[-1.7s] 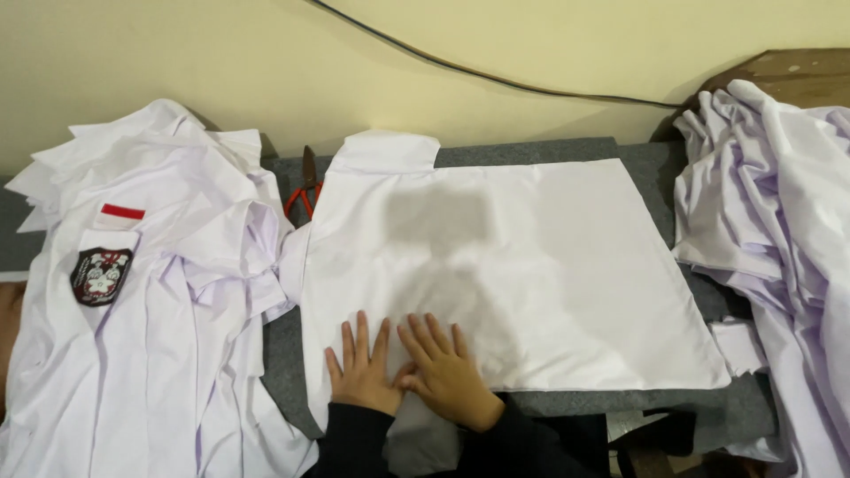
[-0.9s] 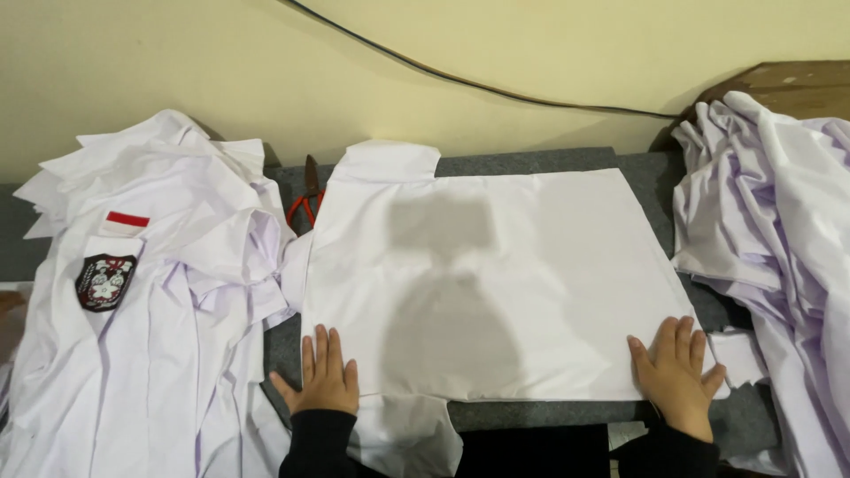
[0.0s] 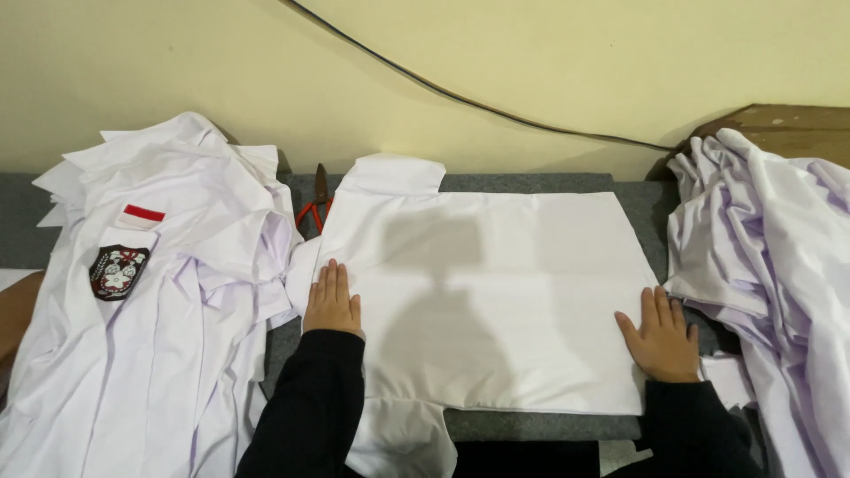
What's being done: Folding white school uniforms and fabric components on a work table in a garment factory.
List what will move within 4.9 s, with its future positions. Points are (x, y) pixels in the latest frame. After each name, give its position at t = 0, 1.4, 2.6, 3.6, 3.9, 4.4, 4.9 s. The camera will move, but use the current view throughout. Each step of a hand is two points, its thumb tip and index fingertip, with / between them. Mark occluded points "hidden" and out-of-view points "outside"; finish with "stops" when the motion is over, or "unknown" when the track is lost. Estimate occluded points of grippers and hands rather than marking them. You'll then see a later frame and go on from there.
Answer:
left hand: (357, 296)/(343, 266) (326, 220)/(316, 220) (338, 192)/(329, 202) (412, 188)/(413, 190) (434, 217)/(434, 201) (435, 218)/(440, 196) (419, 221)/(413, 199)
right hand: (612, 314)/(641, 290) (558, 222)/(568, 208) (567, 205)/(590, 199) (568, 203)/(591, 195) (569, 203)/(592, 194) stops

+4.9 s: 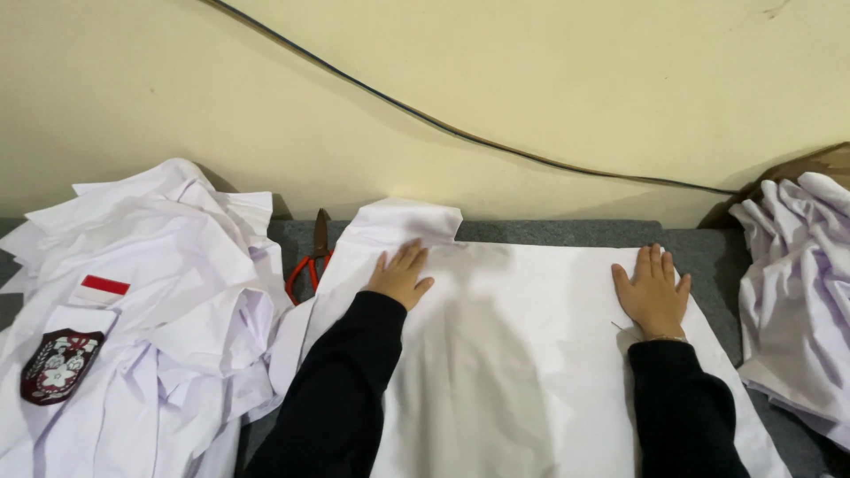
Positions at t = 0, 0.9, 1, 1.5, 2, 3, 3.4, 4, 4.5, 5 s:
left hand: (431, 278)/(425, 251) (379, 256)/(370, 236) (381, 283)/(369, 256) (405, 428)/(360, 388) (403, 428)/(359, 389) (402, 434)/(358, 394) (331, 445)/(322, 411) outside/(322, 439) outside outside
right hand: (614, 260)/(644, 249) (646, 265)/(681, 250) (649, 282)/(685, 257) (444, 384)/(455, 335) (688, 392)/(741, 373) (506, 332)/(507, 339) (779, 379)/(778, 353) outside outside outside

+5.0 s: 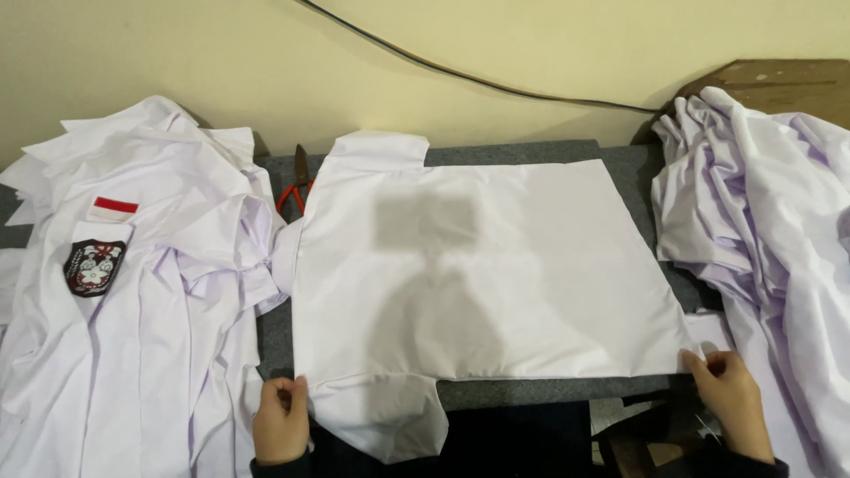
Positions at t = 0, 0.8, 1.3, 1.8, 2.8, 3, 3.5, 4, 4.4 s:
left hand: (301, 380)/(297, 392) (295, 389)/(288, 382) (292, 391)/(313, 366) (291, 349)/(301, 340) (309, 301)/(303, 312) (312, 298)/(303, 321) (305, 303)/(301, 312) (309, 311)/(300, 304) (433, 326)/(426, 292)
right hand: (688, 354)/(702, 369) (707, 358)/(707, 352) (710, 372)/(687, 350) (691, 318)/(692, 323) (665, 282)/(675, 298) (661, 280)/(669, 297) (667, 291)/(676, 301) (652, 289)/(684, 288) (432, 354)/(438, 302)

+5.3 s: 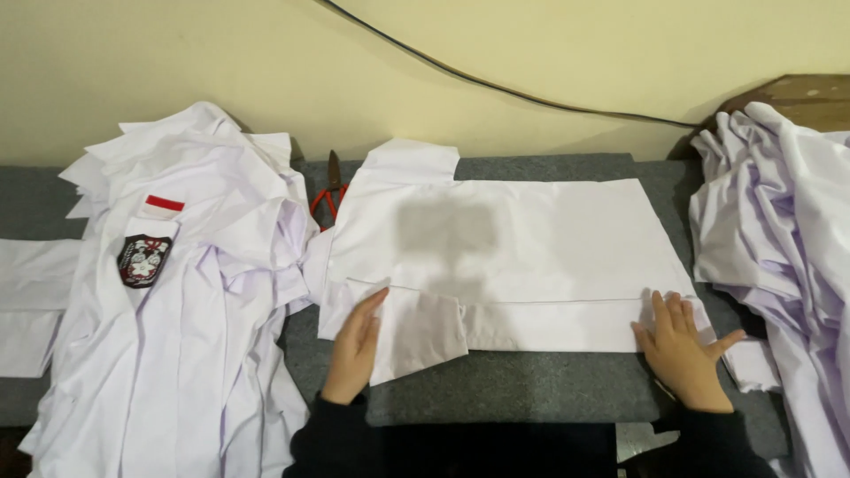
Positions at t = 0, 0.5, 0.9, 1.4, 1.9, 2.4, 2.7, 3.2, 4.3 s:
white short-sleeved uniform shirt: (507, 281) (508, 282) (510, 281) (509, 281) (509, 281) (508, 283) (507, 283) (504, 306) (503, 296)
left hand: (380, 321)/(388, 293) (365, 330)/(375, 326) (363, 253)/(353, 237) (408, 339)/(403, 303) (376, 336)/(365, 299) (313, 313)/(312, 318) (322, 301)/(321, 319) (311, 327)/(307, 343) (419, 249)/(403, 224)
right hand: (630, 323)/(652, 292) (462, 328)/(447, 325) (461, 255)/(480, 236) (425, 365)/(426, 316) (642, 330)/(654, 297) (711, 328)/(719, 328) (700, 315)/(711, 328) (719, 342)/(732, 353) (619, 208)/(628, 191)

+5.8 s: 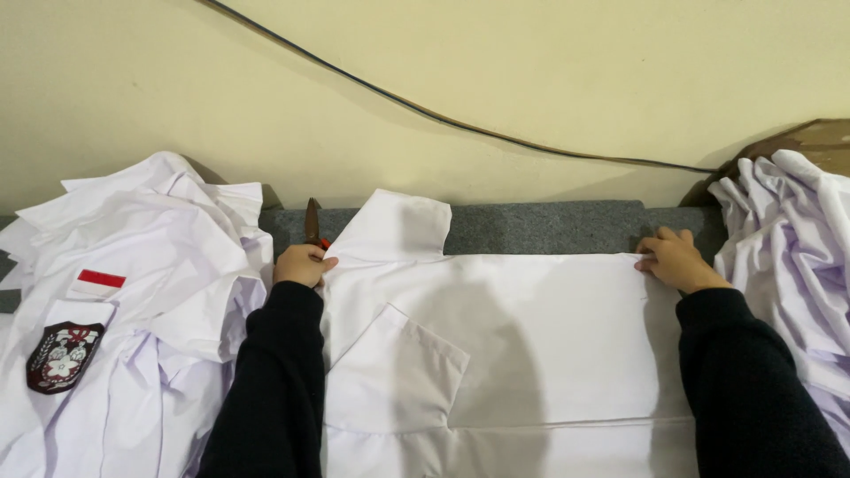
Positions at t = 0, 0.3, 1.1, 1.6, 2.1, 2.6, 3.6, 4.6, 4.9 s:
white short-sleeved uniform shirt: (505, 370) (506, 369) (508, 373) (506, 379) (507, 383) (507, 383) (511, 374) (511, 394) (507, 378)
left hand: (335, 260)/(330, 264) (333, 259)/(331, 263) (328, 294)/(319, 290) (327, 320)/(316, 316) (339, 289)/(345, 283) (415, 311)/(413, 281) (377, 273)/(371, 255) (338, 328)/(342, 318) (423, 317)/(420, 285)
right hand: (639, 262)/(638, 256) (642, 263)/(644, 258) (684, 294)/(678, 289) (680, 325)/(680, 321) (597, 317)/(617, 282) (456, 328)/(468, 294) (641, 304)/(660, 283) (602, 303)/(626, 273) (424, 327)/(431, 291)

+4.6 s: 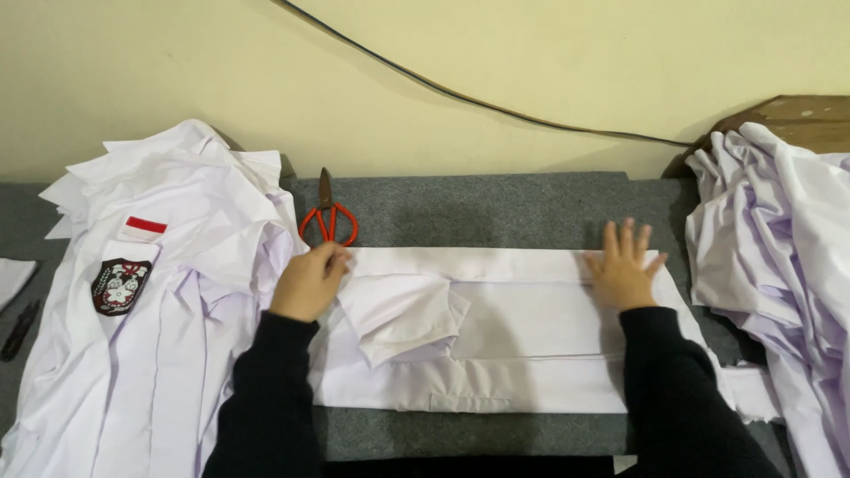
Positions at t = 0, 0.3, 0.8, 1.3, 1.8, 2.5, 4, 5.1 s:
left hand: (350, 267)/(354, 260) (424, 265)/(421, 239) (371, 263)/(364, 242) (365, 258)/(359, 232) (341, 258)/(324, 266) (339, 269)/(333, 270) (417, 279)/(422, 258) (303, 249)/(309, 235)
right hand: (584, 253)/(606, 228) (426, 274)/(432, 244) (607, 270)/(623, 247) (619, 264)/(636, 246) (651, 270)/(663, 264) (658, 268)/(669, 277) (417, 282)/(420, 251) (604, 265)/(628, 246)

